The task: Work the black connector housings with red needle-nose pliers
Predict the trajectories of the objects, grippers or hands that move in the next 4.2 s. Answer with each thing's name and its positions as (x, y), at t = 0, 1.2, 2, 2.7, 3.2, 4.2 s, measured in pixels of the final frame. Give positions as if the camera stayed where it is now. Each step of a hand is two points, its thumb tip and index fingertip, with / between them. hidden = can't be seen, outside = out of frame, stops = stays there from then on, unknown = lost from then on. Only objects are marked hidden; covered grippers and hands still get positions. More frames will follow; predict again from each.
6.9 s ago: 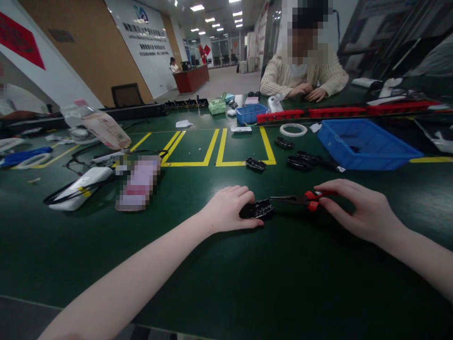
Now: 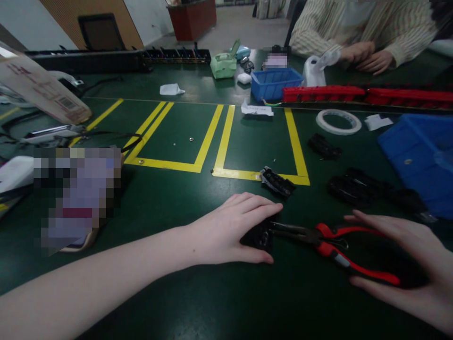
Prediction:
red-handled needle-nose pliers: (328, 243) (326, 226) (320, 234) (319, 237) stops
black connector housing: (258, 236) (265, 226) (266, 247) (266, 246) (267, 246) (265, 256)
left hand: (274, 264)/(289, 209) (269, 242)/(271, 219) (280, 277)/(278, 238) (278, 274)/(278, 238) (281, 279)/(278, 239) (293, 295)/(259, 252)
right hand: (356, 254)/(354, 216) (314, 221)/(315, 206) (327, 232)/(315, 217) (326, 230)/(312, 220) (329, 230)/(313, 225) (331, 227)/(312, 224)

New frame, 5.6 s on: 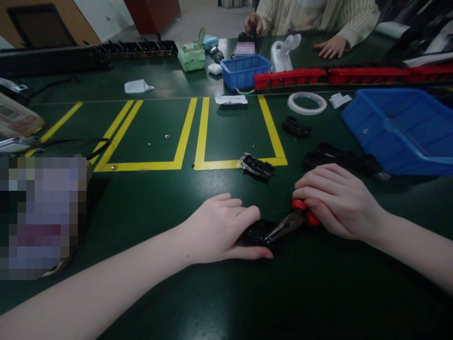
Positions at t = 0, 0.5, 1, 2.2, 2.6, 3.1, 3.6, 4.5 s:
black connector housing: (256, 233) (259, 232) (261, 231) (257, 223) stops
left hand: (273, 259)/(252, 228) (275, 261)/(252, 227) (276, 260)/(251, 223) (273, 249)/(252, 215) (273, 250)/(251, 216) (273, 246)/(249, 217) (272, 248)/(250, 220) (272, 249)/(250, 221)
right hand: (307, 200)/(296, 203) (309, 200)/(297, 203) (312, 200)/(297, 201) (305, 197)/(288, 188) (305, 196)/(288, 191) (304, 199)/(298, 202) stops

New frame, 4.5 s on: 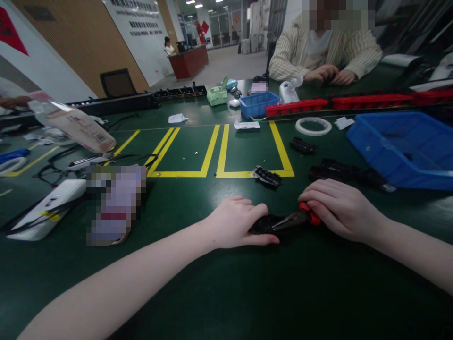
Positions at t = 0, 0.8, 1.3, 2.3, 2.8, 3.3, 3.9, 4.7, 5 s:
left hand: (278, 245)/(260, 222) (278, 247)/(261, 222) (280, 245)/(262, 223) (278, 246)/(260, 224) (278, 246)/(260, 225) (279, 247)/(261, 224) (279, 247)/(262, 224) (279, 249)/(264, 224) (280, 254)/(266, 226)
right hand: (309, 203)/(301, 205) (309, 205)/(303, 208) (311, 200)/(303, 203) (310, 202)/(302, 204) (311, 200)/(302, 201) (308, 203)/(301, 207) (308, 202)/(302, 206) (310, 217)/(300, 208) (310, 221)/(301, 212)

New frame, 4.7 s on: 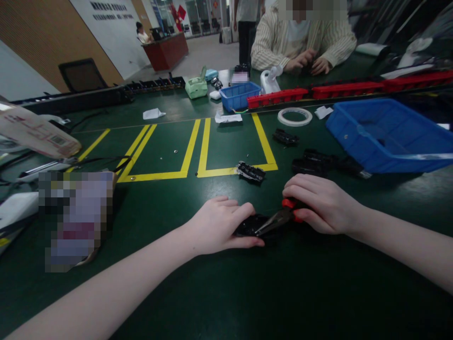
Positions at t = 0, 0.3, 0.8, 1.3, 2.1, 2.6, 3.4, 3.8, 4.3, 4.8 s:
red-handled needle-nose pliers: (291, 212) (291, 213) (291, 217) (292, 215) (298, 197) (315, 209) (330, 226) (321, 219) (321, 217) (328, 217)
black connector housing: (251, 227) (252, 230) (253, 235) (254, 233) (255, 230) (258, 230) (255, 221) (261, 229) (256, 229) (257, 230)
left hand: (265, 247)/(249, 222) (265, 253)/(251, 224) (265, 258)/(253, 228) (266, 257)/(251, 229) (261, 244)/(253, 221) (261, 240)/(262, 208) (255, 225)/(262, 213) (260, 235)/(264, 222) (257, 241)/(264, 219) (263, 245)/(267, 220)
right hand: (293, 213)/(283, 203) (293, 217)/(286, 207) (290, 214)/(285, 211) (291, 209)/(286, 209) (299, 190)/(291, 189) (311, 199)/(312, 198) (344, 243)/(331, 194) (338, 238)/(330, 199) (338, 230)/(338, 189) (342, 232)/(337, 200)

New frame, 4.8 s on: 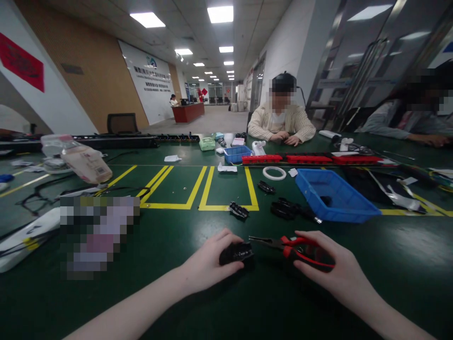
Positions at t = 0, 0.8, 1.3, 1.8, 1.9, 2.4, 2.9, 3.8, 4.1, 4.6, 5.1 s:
red-handled needle-nose pliers: (288, 247) (285, 261) (285, 260) (282, 260) (284, 259) (282, 262) (284, 259) (284, 258) (286, 260) (283, 263) (287, 257)
left hand: (240, 265)/(245, 246) (243, 274)/(247, 256) (243, 275)/(248, 256) (244, 276)/(248, 256) (245, 275)/(248, 256) (244, 276)/(248, 255) (244, 273)/(247, 255) (245, 273)/(246, 254) (245, 274)/(246, 253) (244, 273)/(247, 252) (245, 273)/(246, 248)
right hand: (295, 259)/(294, 235) (296, 270)/(287, 242) (295, 271)/(286, 245) (293, 270)/(285, 245) (293, 268)/(286, 243) (292, 272)/(285, 245) (293, 268)/(286, 242) (292, 268)/(287, 244) (295, 269)/(291, 245) (294, 272)/(290, 248) (300, 265)/(295, 243)

